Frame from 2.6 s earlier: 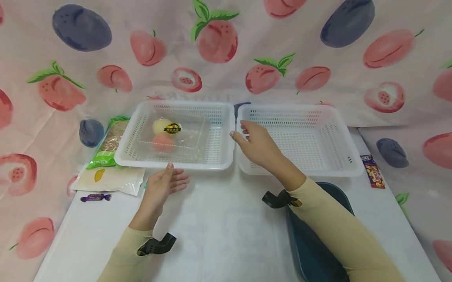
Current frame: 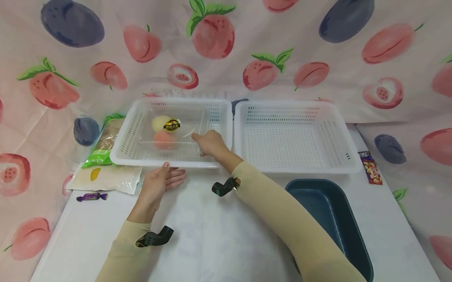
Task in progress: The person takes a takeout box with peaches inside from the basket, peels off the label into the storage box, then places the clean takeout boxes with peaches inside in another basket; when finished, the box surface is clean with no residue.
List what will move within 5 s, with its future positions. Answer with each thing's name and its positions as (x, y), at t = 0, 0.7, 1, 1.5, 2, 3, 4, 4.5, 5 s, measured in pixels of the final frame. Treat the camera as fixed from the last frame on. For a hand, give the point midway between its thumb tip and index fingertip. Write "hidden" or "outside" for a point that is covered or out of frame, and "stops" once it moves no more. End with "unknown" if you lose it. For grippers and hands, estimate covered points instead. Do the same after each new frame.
clear plastic takeout box with peaches: (174, 131) (178, 130) (186, 130) (200, 139) (214, 156) (226, 197) (227, 209) (228, 217) (230, 217)
black and yellow label sticker: (172, 125) (177, 124) (186, 123) (203, 132) (217, 149) (229, 191) (228, 206) (229, 212) (230, 211)
right hand: (199, 138) (209, 140) (222, 141) (243, 150) (259, 168) (273, 204) (269, 220) (270, 225) (272, 216)

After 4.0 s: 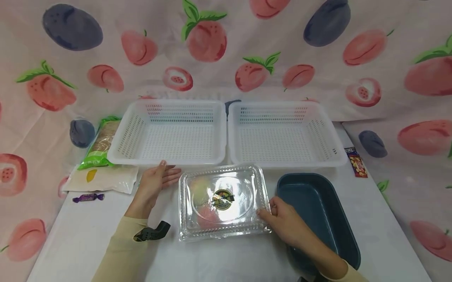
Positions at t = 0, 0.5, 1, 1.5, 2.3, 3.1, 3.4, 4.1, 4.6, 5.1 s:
black and yellow label sticker: (223, 200) (225, 206) (226, 205) (226, 205) (226, 205) (225, 205) (224, 206) (223, 204) (234, 190) (266, 181)
left hand: (172, 163) (171, 163) (170, 163) (170, 176) (186, 199) (192, 207) stops
right hand: (263, 212) (263, 217) (265, 209) (267, 186) (235, 173) (225, 185) (227, 195) (228, 196) (239, 184) (270, 178)

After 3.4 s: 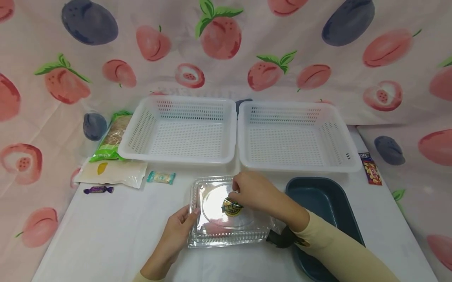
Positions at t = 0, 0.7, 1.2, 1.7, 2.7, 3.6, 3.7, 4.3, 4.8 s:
black and yellow label sticker: (232, 206) (231, 204) (243, 191) (276, 184) (304, 202) (301, 212) stops
right hand: (235, 196) (237, 197) (248, 185) (280, 180) (308, 198) (305, 207) (304, 207) (305, 203) (304, 203)

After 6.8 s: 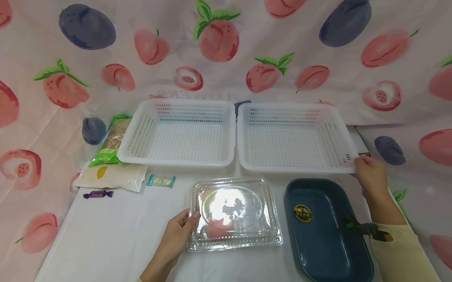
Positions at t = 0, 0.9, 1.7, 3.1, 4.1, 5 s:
clear plastic takeout box with peaches: (234, 213) (234, 212) (238, 180) (283, 125) (286, 139) (287, 141)
left hand: (199, 209) (197, 210) (195, 175) (251, 120) (262, 132) (264, 135)

